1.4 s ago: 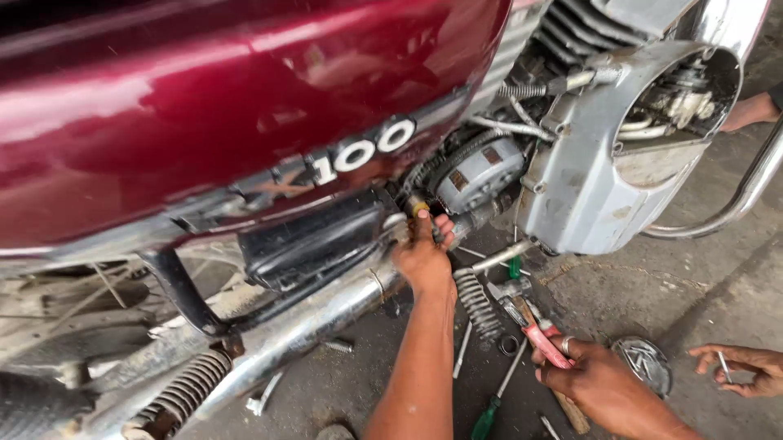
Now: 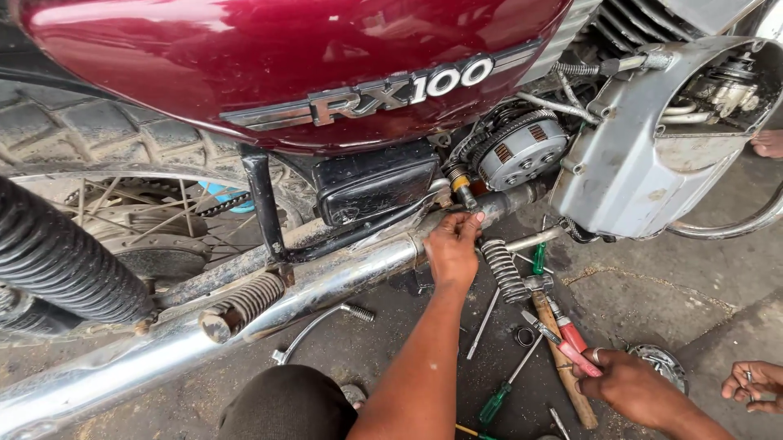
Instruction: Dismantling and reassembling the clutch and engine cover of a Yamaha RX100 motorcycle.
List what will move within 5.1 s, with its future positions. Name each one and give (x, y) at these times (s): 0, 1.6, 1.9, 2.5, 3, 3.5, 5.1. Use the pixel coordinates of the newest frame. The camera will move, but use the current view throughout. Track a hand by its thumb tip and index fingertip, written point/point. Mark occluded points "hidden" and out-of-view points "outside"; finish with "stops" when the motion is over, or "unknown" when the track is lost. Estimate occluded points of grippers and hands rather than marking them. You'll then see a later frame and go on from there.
red-handled pliers: (564, 347) (568, 402) stops
white cloth rag: hidden hidden outside (442, 434) (504, 332) (600, 281) (601, 317)
left hand: (482, 216)/(476, 221) (474, 318)/(457, 289) (472, 320)/(453, 292) (496, 294)/(460, 287) (489, 268)/(533, 299) (646, 369)/(619, 306) (623, 345)/(616, 304)
right hand: (588, 393)/(582, 379) (683, 380)/(666, 373) (723, 367)/(702, 361) outside/(608, 405) (518, 339)/(520, 289) (608, 281)/(592, 273) (583, 325)/(591, 307)

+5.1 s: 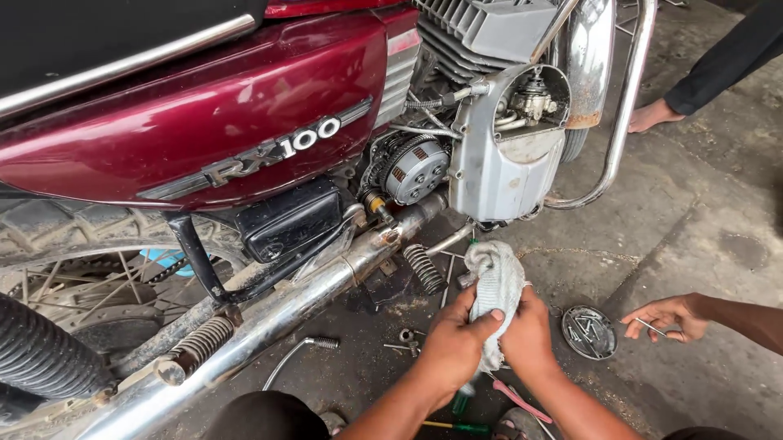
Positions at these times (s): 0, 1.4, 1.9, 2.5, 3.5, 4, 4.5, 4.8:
silver engine clutch cover: (505, 149) (505, 149) (505, 149) (505, 149) (504, 152) (470, 194) (472, 185) (462, 179)
right hand: (490, 304)/(496, 286) (468, 225)/(479, 231) (574, 244)/(581, 249) (565, 78)/(582, 44) (560, 76)/(559, 64) (551, 135)/(548, 134) (560, 138)/(560, 137) (551, 146)/(554, 144)

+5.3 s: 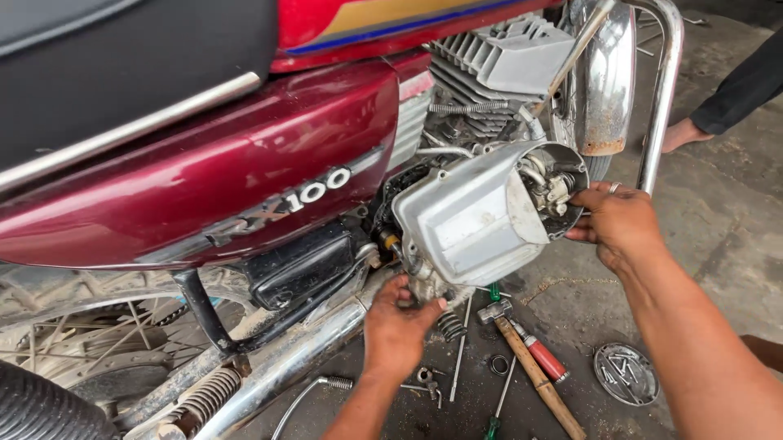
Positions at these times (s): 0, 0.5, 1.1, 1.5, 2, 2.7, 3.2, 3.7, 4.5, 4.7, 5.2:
silver engine clutch cover: (483, 218) (466, 208) (459, 200) (452, 196) (450, 197) (465, 203) (462, 201) (455, 204) stops
left hand: (444, 302)/(409, 282) (433, 280)/(399, 257) (430, 271)/(396, 248) (427, 261)/(394, 242) (424, 260)/(395, 242) (417, 260)/(389, 239) (414, 259)/(387, 245) (414, 257)/(408, 264) (408, 255)/(415, 259) stops
right hand: (581, 195)/(580, 193) (558, 197)/(556, 194) (545, 194)/(541, 188) (538, 187)/(534, 180) (537, 188)/(533, 181) (529, 196)/(527, 188) (535, 180)/(526, 178) (519, 153)/(520, 161) stops

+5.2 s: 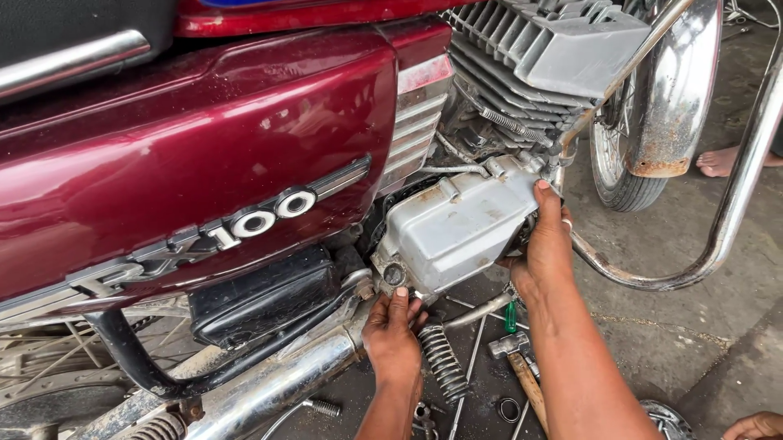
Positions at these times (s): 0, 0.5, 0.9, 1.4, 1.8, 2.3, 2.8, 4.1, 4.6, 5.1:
left hand: (399, 288)/(405, 290) (398, 289)/(404, 289) (395, 291)/(400, 290) (394, 288)/(398, 286) (393, 286)/(401, 288) (395, 286)/(400, 286) (396, 289)/(400, 288) (392, 281)/(400, 286) (456, 270)/(389, 195) (442, 267)/(378, 192)
right hand: (544, 182)/(543, 191) (539, 184)/(552, 195) (540, 193)/(546, 198) (518, 194)/(545, 206) (520, 191)/(548, 207) (522, 191)/(546, 203) (523, 190)/(552, 211) (530, 200)/(546, 211) (521, 196)/(553, 221) (558, 199)/(571, 207)

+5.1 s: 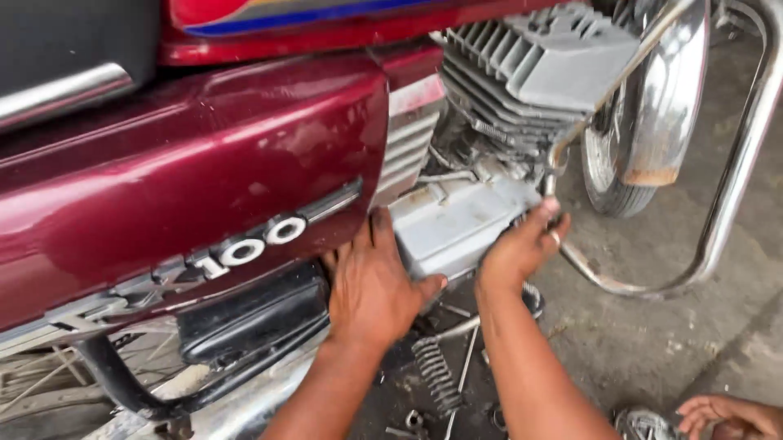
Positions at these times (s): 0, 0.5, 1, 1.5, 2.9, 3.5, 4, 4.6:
silver engine clutch cover: (460, 225) (458, 222) (453, 229) (453, 232) (471, 236) stops
long steel cover bolt: hidden hidden hidden hidden (571, 320) (560, 229) (547, 220) (543, 218)
left hand: (443, 283)/(377, 207) (441, 283)/(377, 210) (438, 285)/(376, 205) (441, 286)/(372, 198) (461, 290)/(389, 199) (463, 294)/(391, 203) (466, 294)/(396, 197) (461, 289)/(392, 199)
right hand: (559, 212)/(570, 218) (574, 227)/(579, 224) (554, 252)/(577, 225) outside (600, 312)/(595, 307) (580, 237)/(581, 235) (554, 230)/(550, 224) (547, 224)/(546, 217)

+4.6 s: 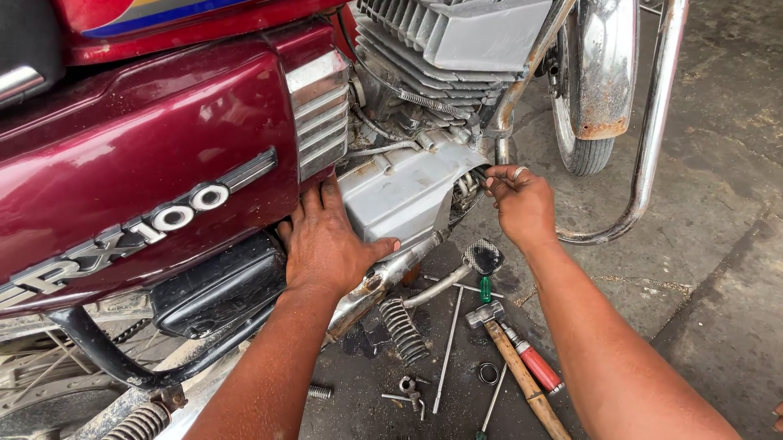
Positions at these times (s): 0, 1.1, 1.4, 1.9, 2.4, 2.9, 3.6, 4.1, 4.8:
left hand: (400, 249)/(325, 171) (398, 249)/(326, 176) (400, 249)/(327, 173) (397, 247)/(326, 173) (390, 245)/(314, 169) (388, 247)/(318, 169) (376, 247)/(314, 168) stops
right hand: (489, 182)/(489, 176) (473, 209)/(491, 173) (480, 208)/(498, 178) (478, 197)/(487, 169) (586, 222)/(593, 212) (630, 352)/(627, 345) (611, 362)/(611, 354) (608, 357)/(615, 360) (604, 353)/(604, 348)

